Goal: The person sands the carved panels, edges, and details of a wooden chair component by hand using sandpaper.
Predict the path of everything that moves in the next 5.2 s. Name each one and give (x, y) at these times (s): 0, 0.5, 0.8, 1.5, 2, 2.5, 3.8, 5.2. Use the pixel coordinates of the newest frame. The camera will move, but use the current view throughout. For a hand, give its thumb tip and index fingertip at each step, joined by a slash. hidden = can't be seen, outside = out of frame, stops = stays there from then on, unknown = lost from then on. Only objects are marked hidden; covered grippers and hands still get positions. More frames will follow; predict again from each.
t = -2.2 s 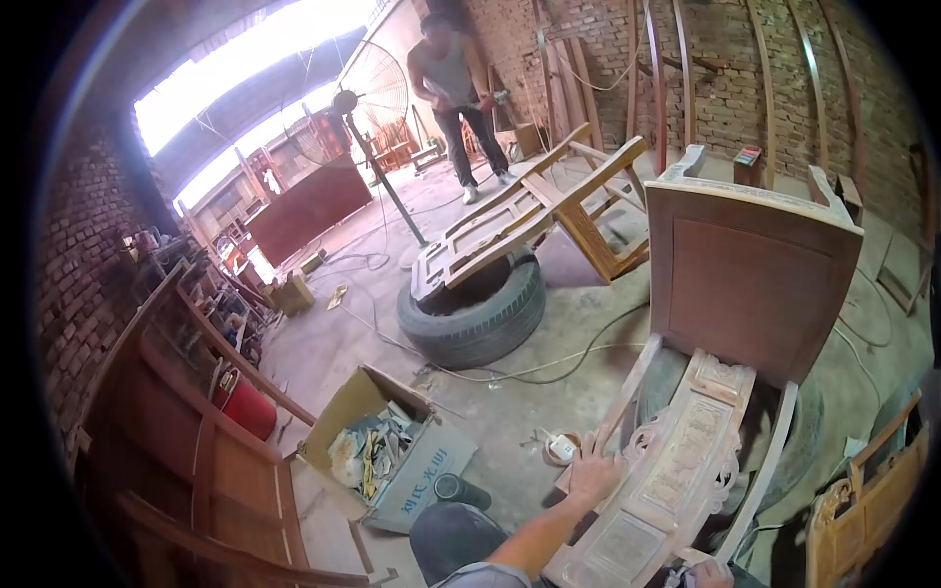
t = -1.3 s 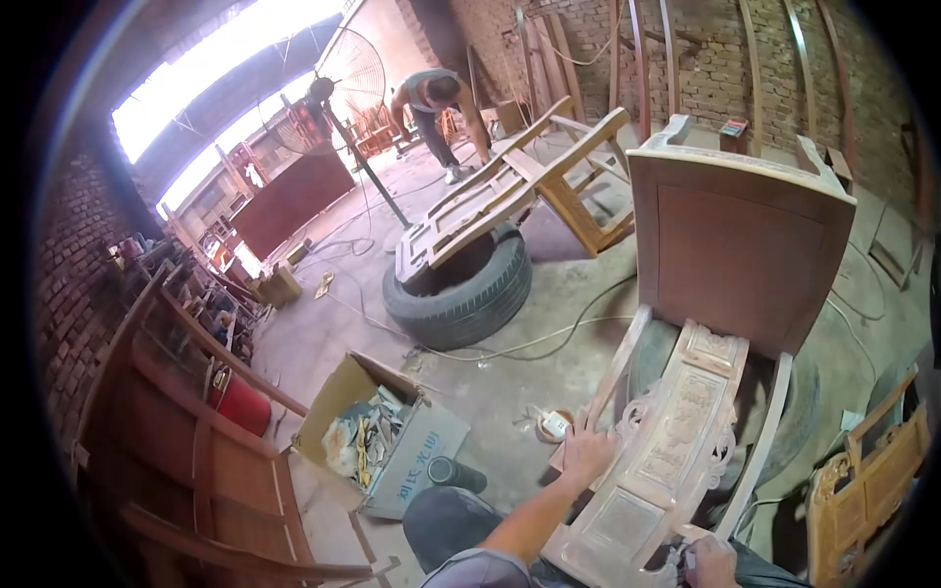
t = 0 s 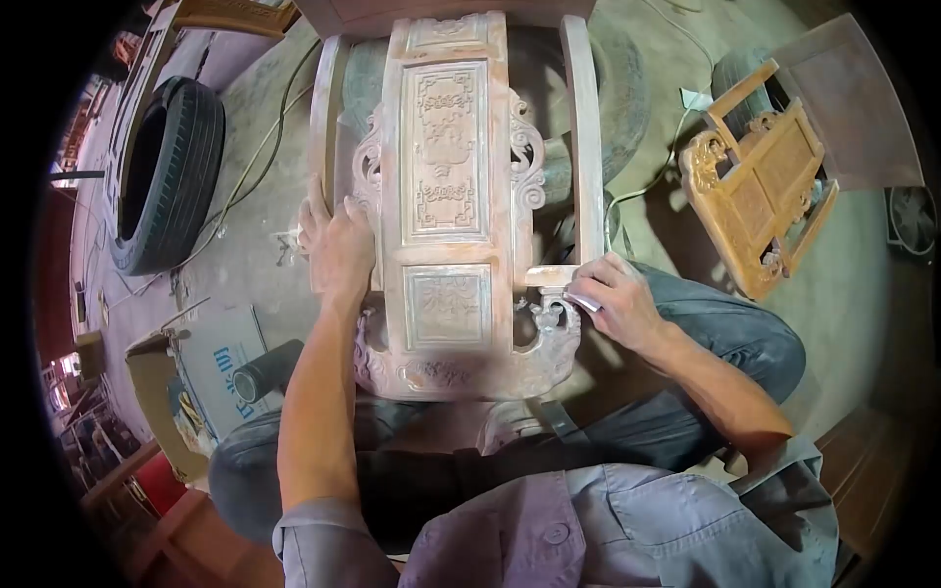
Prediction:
small folded pale sandpaper: (582, 301) (582, 300) (581, 301) (571, 296) (574, 292) (581, 304) (574, 329) hidden
left hand: (349, 201)/(335, 199) (351, 199)/(337, 197) (350, 203)/(331, 192) (354, 204)/(340, 200) (351, 203)/(338, 202) (350, 204)/(327, 196) (352, 205)/(340, 201) (438, 177)/(434, 150)
right hand: (584, 299)/(577, 291) (584, 297)/(575, 287) (579, 300)/(574, 290) (572, 298)/(568, 289) (579, 292)/(565, 282) (578, 308)/(572, 297) (569, 325)/(581, 321) (662, 218)/(664, 219)

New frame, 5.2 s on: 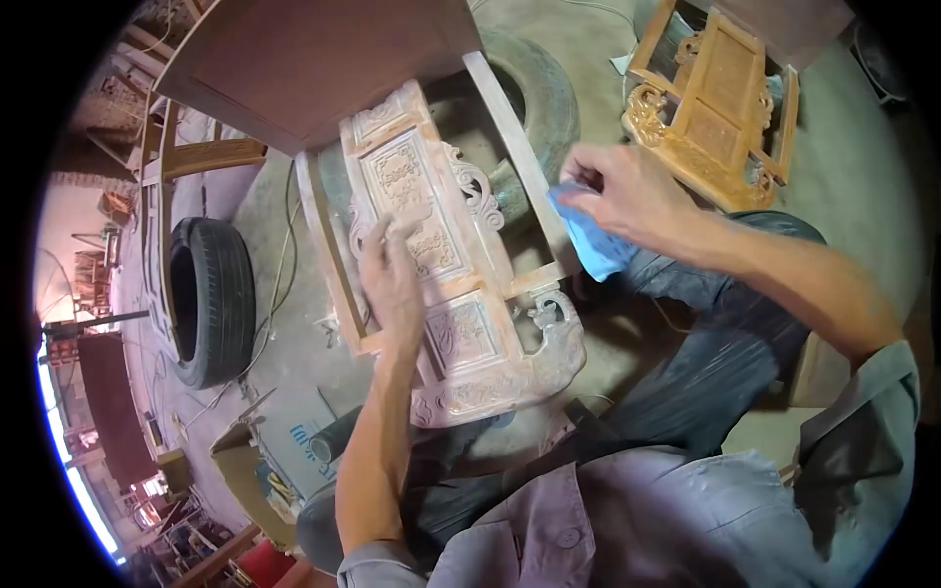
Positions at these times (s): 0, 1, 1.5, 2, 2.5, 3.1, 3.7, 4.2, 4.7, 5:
blue-backed sandpaper sheet: (591, 235) (544, 310) (560, 357) (548, 336) (542, 341) (528, 359) (562, 326) (557, 354) (537, 355) (523, 337)
left hand: (395, 238)/(391, 218) (530, 331)/(525, 260) (559, 364)/(556, 317) (539, 353)/(551, 302) (529, 353)/(547, 303) (519, 366)/(538, 316) (550, 323)/(578, 284) (559, 363)/(578, 318) (526, 354)/(561, 314) (521, 334)/(549, 294)
right hand: (565, 192)/(573, 191) (554, 272)/(586, 260) (546, 200)/(567, 187) (549, 191)/(560, 180) (562, 184)/(563, 176) (570, 180)/(569, 172) (574, 163)/(573, 159) (575, 166)/(579, 162) (577, 165)/(584, 160) (575, 166)/(577, 155)

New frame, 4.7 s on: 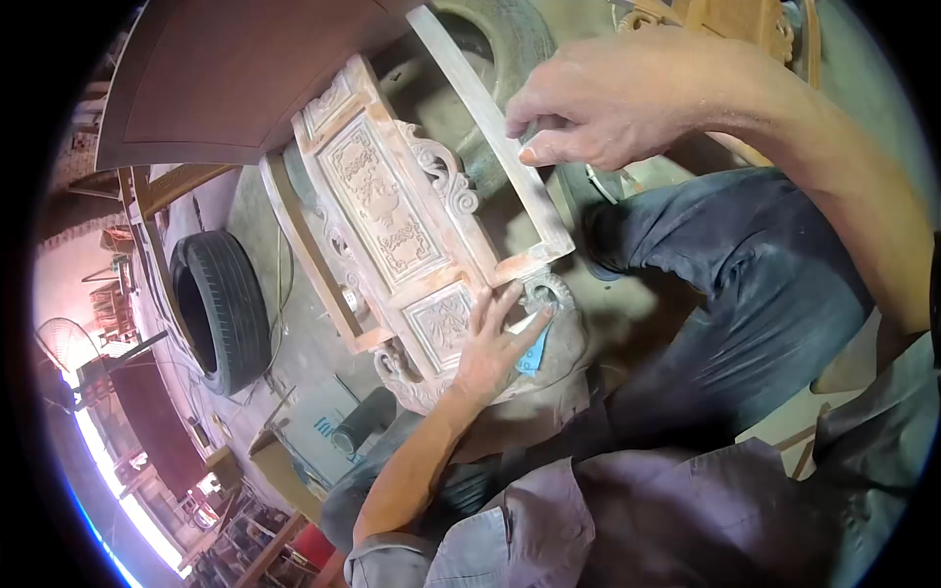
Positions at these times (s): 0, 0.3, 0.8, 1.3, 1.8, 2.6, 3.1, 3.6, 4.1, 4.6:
blue-backed sandpaper sheet: (531, 348) (514, 329) (517, 319) (529, 306) (517, 311) (517, 318) (514, 301) (511, 317) (515, 308) (521, 306)
left hand: (521, 344)/(552, 303) (513, 322)/(538, 280) (513, 328)/(518, 276) (530, 310)/(516, 256) (526, 311)/(506, 257) (519, 325)/(491, 269) (507, 314)/(491, 259) (550, 316)/(484, 281) (519, 323)/(484, 274) (520, 322)/(491, 273)
right hand: (532, 148)/(548, 131) (529, 150)/(539, 125) (530, 154)/(524, 133) (520, 160)/(520, 140) (509, 144)/(508, 121) (519, 160)/(517, 140) (516, 173)/(516, 153) (499, 190)/(488, 157) (503, 180)/(493, 151) (505, 186)/(495, 151)

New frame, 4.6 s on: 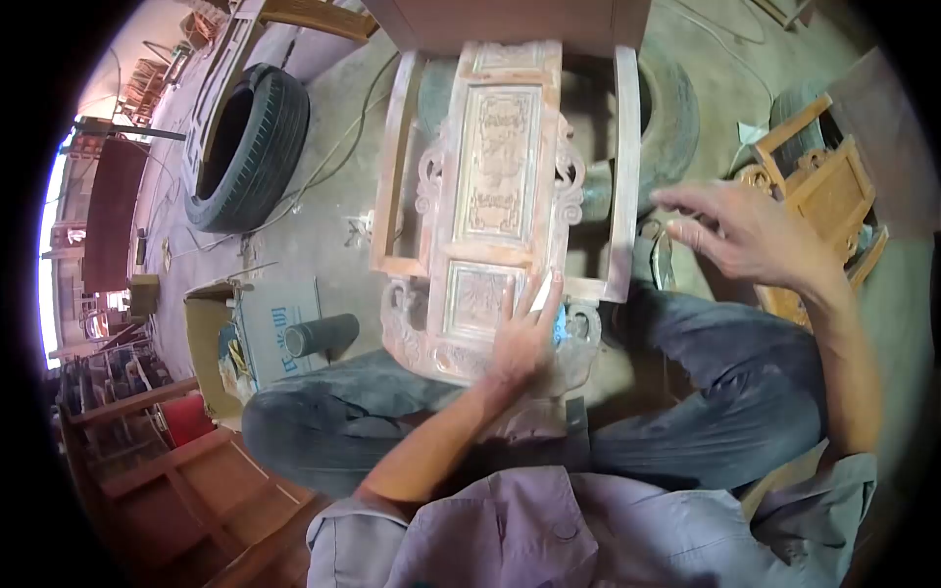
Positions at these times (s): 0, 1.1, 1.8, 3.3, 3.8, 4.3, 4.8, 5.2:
blue-backed sandpaper sheet: (557, 320) (542, 327) (564, 302) (522, 347) (543, 273) (562, 248) (573, 227) (568, 224)
left hand: (546, 333)/(553, 280) (526, 332)/(561, 296) (561, 315)/(556, 258) (509, 357)/(547, 303) (528, 270)/(582, 248) (549, 256)/(602, 230) (555, 238)/(610, 204) (558, 234)/(601, 194)
right hand: (673, 230)/(665, 202) (670, 227)/(662, 198) (661, 177)/(655, 160) (672, 112)/(701, 110) stops

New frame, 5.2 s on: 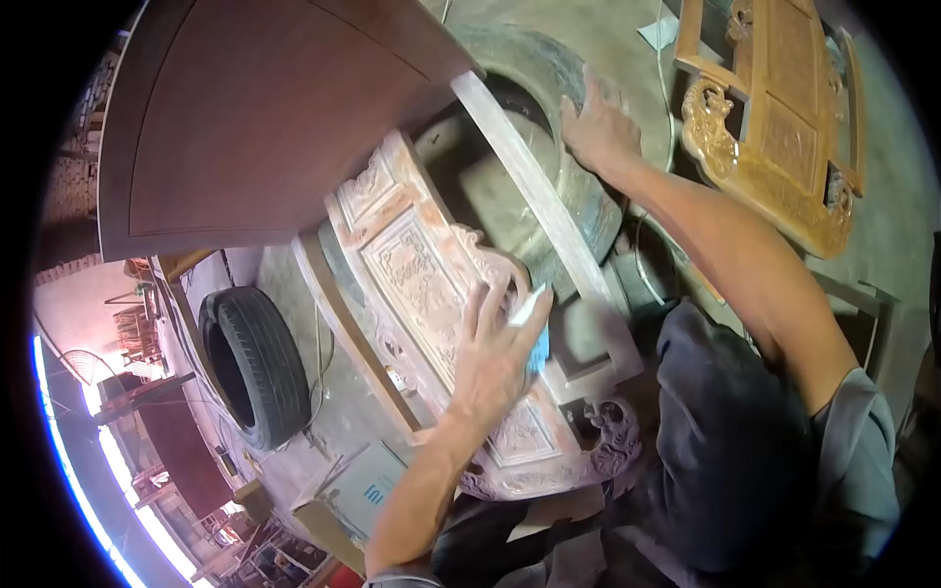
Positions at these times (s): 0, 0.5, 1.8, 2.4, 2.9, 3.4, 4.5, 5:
blue-backed sandpaper sheet: (537, 341) (515, 285) (477, 292) (405, 188) (422, 220) (462, 267) (508, 311) (493, 306)
left hand: (536, 350)/(548, 289) (507, 292)/(515, 231) (483, 285)/(475, 229) (393, 199)/(409, 140) (406, 225)/(425, 171) (463, 275)/(446, 216) (512, 302)/(466, 261) (500, 302)/(480, 254)

